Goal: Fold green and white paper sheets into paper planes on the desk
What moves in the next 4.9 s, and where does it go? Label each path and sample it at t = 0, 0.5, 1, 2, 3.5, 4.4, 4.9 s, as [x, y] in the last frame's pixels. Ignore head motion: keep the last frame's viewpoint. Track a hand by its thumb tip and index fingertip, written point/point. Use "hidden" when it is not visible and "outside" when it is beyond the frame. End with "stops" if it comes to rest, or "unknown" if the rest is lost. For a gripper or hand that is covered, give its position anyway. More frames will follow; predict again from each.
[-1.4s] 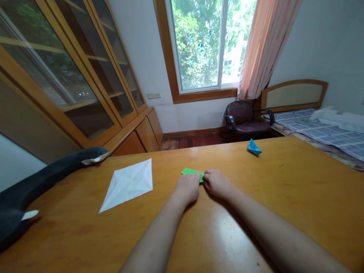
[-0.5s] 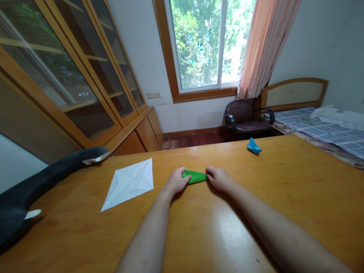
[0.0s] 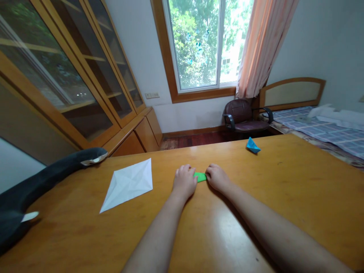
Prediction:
left hand: [196, 177]/[195, 170] [203, 182]/[201, 176] [201, 183]/[200, 180] [201, 178]/[201, 178] [195, 175]/[196, 176] [199, 177]/[200, 179] [199, 178]/[200, 180]

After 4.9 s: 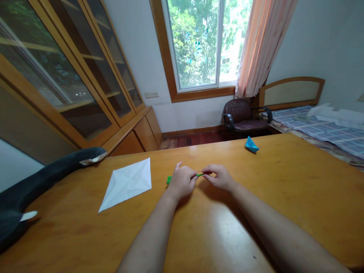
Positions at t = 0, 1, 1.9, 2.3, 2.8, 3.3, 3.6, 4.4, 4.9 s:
green folded paper: [191, 177] [186, 178] [187, 178] [187, 179] [187, 179] [196, 176] [196, 175] [197, 187] [200, 192]
left hand: [197, 177]/[199, 179] [200, 175]/[200, 179] [201, 175]/[200, 180] [200, 175]/[199, 180] [200, 175]/[199, 180] [198, 177]/[198, 179] [193, 178]/[196, 177] [200, 181]/[202, 173] [203, 184]/[208, 168]

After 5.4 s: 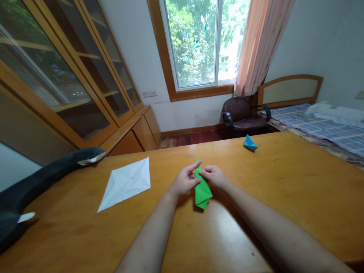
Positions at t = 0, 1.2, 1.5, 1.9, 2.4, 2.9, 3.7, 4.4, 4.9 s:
green folded paper: [202, 189] [206, 190] [207, 187] [204, 183] [206, 184] [208, 179] [203, 175] [192, 175] [191, 174]
right hand: [197, 173]/[203, 178] [199, 171]/[205, 177] [200, 170]/[204, 174] [201, 169]/[203, 172] [202, 170]/[205, 171] [208, 164]/[210, 166] [204, 165]/[209, 166] [195, 185]/[192, 174] [196, 186]/[192, 172]

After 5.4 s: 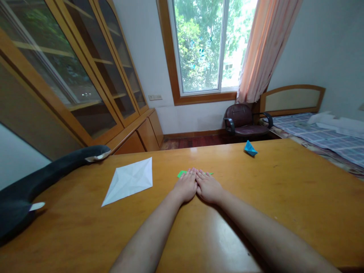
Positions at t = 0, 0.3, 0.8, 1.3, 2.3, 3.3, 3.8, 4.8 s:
green folded paper: [192, 174] [193, 174] [191, 172] [193, 174] [194, 173] [202, 174] [198, 180] [199, 181]
right hand: [196, 187]/[193, 173] [199, 186]/[197, 173] [200, 186]/[198, 173] [199, 186]/[198, 174] [209, 178]/[211, 177] [207, 177]/[205, 179] [204, 186]/[202, 186] [204, 183]/[202, 186]

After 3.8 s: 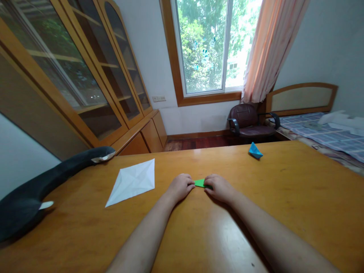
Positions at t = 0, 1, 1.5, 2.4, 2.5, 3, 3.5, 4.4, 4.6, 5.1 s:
green folded paper: [200, 183] [201, 183] [201, 183] [200, 184] [200, 184] [202, 188] [208, 191] [203, 189] [204, 190] [207, 192]
right hand: [206, 189]/[204, 189] [206, 186]/[204, 189] [207, 183]/[208, 188] [203, 185]/[204, 189] [203, 185]/[205, 189] [202, 184]/[204, 187] [203, 187]/[202, 185] [202, 190]/[201, 188] [201, 189]/[201, 187] [198, 188]/[199, 187]

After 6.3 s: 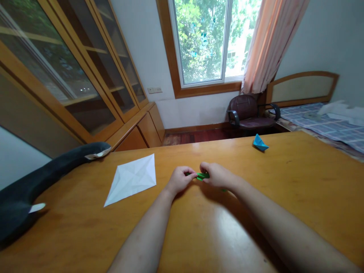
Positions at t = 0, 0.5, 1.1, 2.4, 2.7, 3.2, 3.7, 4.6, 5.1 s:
green folded paper: [205, 177] [204, 178] [210, 182] [204, 176] [202, 177] [209, 182] [212, 183] stops

